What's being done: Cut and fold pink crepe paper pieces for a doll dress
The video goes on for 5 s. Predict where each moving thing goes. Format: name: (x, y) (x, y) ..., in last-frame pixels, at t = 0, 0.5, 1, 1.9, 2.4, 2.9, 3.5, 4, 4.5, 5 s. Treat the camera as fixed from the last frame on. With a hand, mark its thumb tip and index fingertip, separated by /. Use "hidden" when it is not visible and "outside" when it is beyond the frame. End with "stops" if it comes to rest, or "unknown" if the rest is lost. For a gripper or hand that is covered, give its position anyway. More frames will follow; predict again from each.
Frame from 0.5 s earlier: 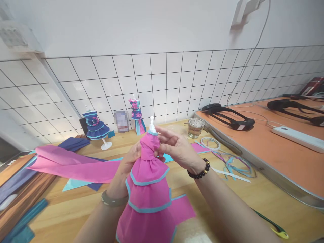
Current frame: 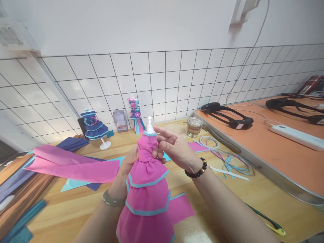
pink tiered doll dress on mannequin: (147, 188) (154, 190) (161, 187) (154, 161) (154, 164) (156, 160) (155, 160) stops
right hand: (158, 144)/(150, 128) (164, 134)/(157, 142) (165, 131)/(159, 139) (160, 137)/(157, 122) (158, 139)/(157, 124) (158, 139)/(157, 123) (158, 138)/(157, 123) (156, 139)/(157, 123) (156, 139)/(156, 122) (157, 138)/(157, 120)

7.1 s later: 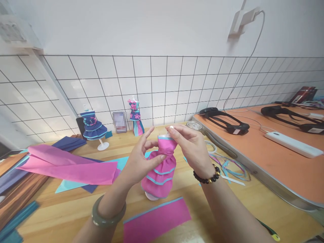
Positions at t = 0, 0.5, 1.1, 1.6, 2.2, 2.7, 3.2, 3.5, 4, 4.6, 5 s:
pink tiered doll dress on mannequin: (161, 167) (133, 139) (140, 126) (144, 126) stops
short pink paper strip with blue trim: (156, 220) (156, 220) (156, 220) (156, 220) (156, 220) (156, 220) (156, 220) (156, 220) (155, 220) (155, 211) (159, 201)
left hand: (166, 156)/(152, 127) (129, 133)/(111, 114) (138, 122)/(125, 110) (144, 121)/(135, 109) (145, 120)/(132, 106) (146, 121)/(136, 107) (140, 123)/(131, 110) (127, 127)/(129, 129) (157, 173)/(153, 179) (160, 196)/(163, 199) (159, 191)/(160, 195)
right hand: (172, 131)/(165, 130) (181, 133)/(173, 130) (176, 162)/(172, 167) (176, 164)/(171, 168) (176, 165)/(171, 170) (175, 165)/(171, 171) (176, 164)/(170, 169) (173, 168)/(170, 168) (172, 210)/(169, 203) (173, 191)/(169, 192) (172, 181)/(169, 180)

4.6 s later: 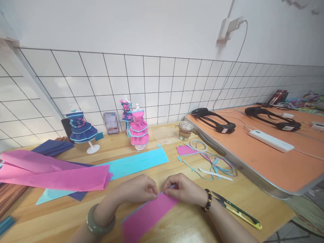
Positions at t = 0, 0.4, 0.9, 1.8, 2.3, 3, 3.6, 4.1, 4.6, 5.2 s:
short pink paper strip with blue trim: (149, 214) (152, 204) (150, 199) (152, 186) (152, 185) (151, 189) stops
left hand: (154, 198)/(157, 201) (153, 193)/(154, 197) (152, 189)/(147, 192) (148, 178)/(145, 184) (146, 177)/(145, 183) (139, 182)/(141, 176) (125, 163)/(125, 161) (127, 164)/(126, 163) (124, 163)/(126, 163) (132, 165)/(134, 158)
right hand: (166, 192)/(163, 194) (166, 182)/(163, 181) (167, 177)/(164, 175) (170, 167)/(167, 167) (170, 170)/(168, 168) (170, 170)/(170, 170) (170, 171)/(167, 171) (171, 171)/(168, 172) (171, 170)/(168, 170) (168, 174)/(166, 176)

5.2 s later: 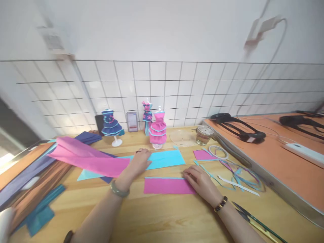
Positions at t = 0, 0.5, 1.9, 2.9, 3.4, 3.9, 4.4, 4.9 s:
long pink crepe paper sheet: (89, 159) hidden (148, 182) (148, 185) (147, 185) (143, 186) (140, 179) (141, 176)
right hand: (186, 174)/(183, 175) (184, 178)/(182, 176) (188, 171)/(187, 166) (195, 183)/(194, 183) (187, 181)/(187, 183) (184, 183)/(185, 187) (188, 175)/(185, 169) (190, 168)/(190, 160)

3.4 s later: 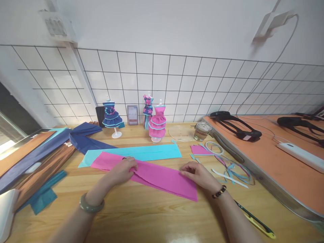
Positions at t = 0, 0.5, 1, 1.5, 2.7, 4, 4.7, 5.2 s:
long pink crepe paper sheet: (144, 173) (142, 174) (139, 167) (140, 165) (136, 171) (137, 167) (135, 174) (137, 177)
left hand: (129, 171)/(137, 172) (134, 163)/(136, 159) (129, 157)/(131, 158) (141, 173)/(144, 168) (134, 174)/(140, 174) (136, 175)/(140, 178) (135, 190)/(136, 194) (139, 196)/(139, 198)
right hand: (182, 172)/(182, 174) (180, 174)/(181, 178) (184, 167)/(181, 162) (187, 161)/(186, 154) (180, 166)/(177, 162) (178, 166)/(174, 161) (191, 203)/(184, 197) (196, 207)/(189, 201)

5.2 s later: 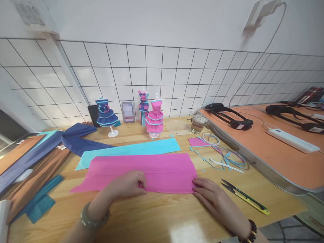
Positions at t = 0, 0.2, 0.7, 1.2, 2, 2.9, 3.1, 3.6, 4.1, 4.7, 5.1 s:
left hand: (142, 191)/(142, 193) (143, 190)/(142, 193) (145, 186)/(140, 189) (146, 185)/(142, 189) (148, 186)/(140, 187) stops
right hand: (197, 195)/(191, 190) (198, 193)/(193, 192) (203, 188)/(196, 182) (205, 186)/(198, 181) (202, 187)/(198, 177) stops

